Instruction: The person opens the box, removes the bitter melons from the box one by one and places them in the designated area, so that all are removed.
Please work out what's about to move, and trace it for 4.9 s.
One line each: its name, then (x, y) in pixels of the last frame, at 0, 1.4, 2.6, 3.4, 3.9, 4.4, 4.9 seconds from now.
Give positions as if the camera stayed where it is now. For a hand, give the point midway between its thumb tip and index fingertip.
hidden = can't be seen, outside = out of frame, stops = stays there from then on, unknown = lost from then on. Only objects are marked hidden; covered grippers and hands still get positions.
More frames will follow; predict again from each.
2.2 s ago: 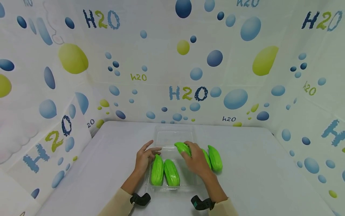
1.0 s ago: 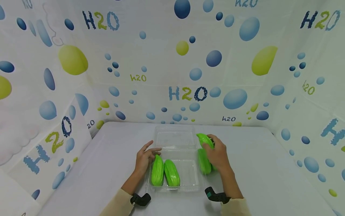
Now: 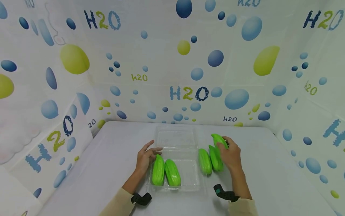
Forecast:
green bitter melon: (220, 143) (225, 154) (225, 159) stops
right hand: (217, 139) (222, 147) (221, 153) (222, 145) (219, 142) (215, 140) (209, 140)

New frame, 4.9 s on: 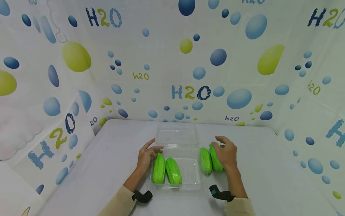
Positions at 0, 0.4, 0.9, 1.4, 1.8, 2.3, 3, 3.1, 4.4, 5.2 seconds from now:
right hand: (210, 140) (207, 140) (199, 141) (193, 142) (187, 145) (179, 150) (169, 156) (168, 157) (166, 168) (167, 167)

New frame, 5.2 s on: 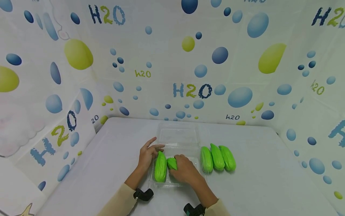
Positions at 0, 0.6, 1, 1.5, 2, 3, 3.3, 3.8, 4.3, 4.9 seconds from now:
green bitter melon: (175, 167) (175, 166) (175, 164) (176, 162) (177, 159) (182, 154) (185, 151) (191, 149) (194, 146) (202, 144)
right hand: (168, 165) (168, 161) (168, 159) (169, 158) (170, 155) (175, 149) (179, 147) (184, 145) (187, 142) (194, 139)

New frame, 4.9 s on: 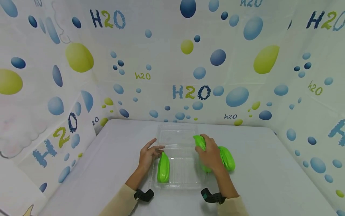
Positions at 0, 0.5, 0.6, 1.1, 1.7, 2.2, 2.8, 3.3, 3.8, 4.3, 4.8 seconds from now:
green bitter melon: (202, 144) (209, 142) (211, 142) (216, 140) (225, 139) (233, 140) (236, 146) (236, 150) (236, 154) (236, 155) (236, 157)
right hand: (194, 139) (203, 138) (204, 138) (211, 136) (220, 135) (227, 136) (230, 141) (230, 145) (230, 148) (232, 148) (234, 139)

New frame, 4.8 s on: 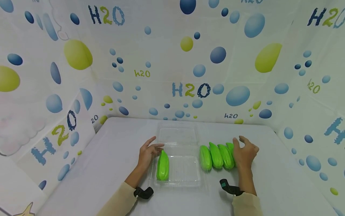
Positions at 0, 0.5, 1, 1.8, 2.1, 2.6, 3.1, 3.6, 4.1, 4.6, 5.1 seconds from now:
right hand: (234, 137) (223, 133) (195, 132) (166, 157) (160, 159) (157, 165) (155, 165) (155, 165) (156, 163) (161, 161) (162, 160)

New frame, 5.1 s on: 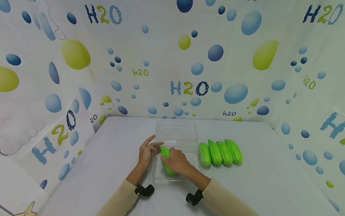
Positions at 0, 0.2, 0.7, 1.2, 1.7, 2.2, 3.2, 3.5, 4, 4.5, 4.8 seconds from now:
green bitter melon: (168, 161) (168, 159) (172, 154) (175, 148) (182, 144) (193, 138) (208, 136) (214, 136) (229, 134) (238, 136) (241, 137)
right hand: (162, 158) (162, 155) (164, 151) (168, 144) (175, 142) (185, 136) (200, 135) (206, 134) (221, 132) (231, 133) (234, 135)

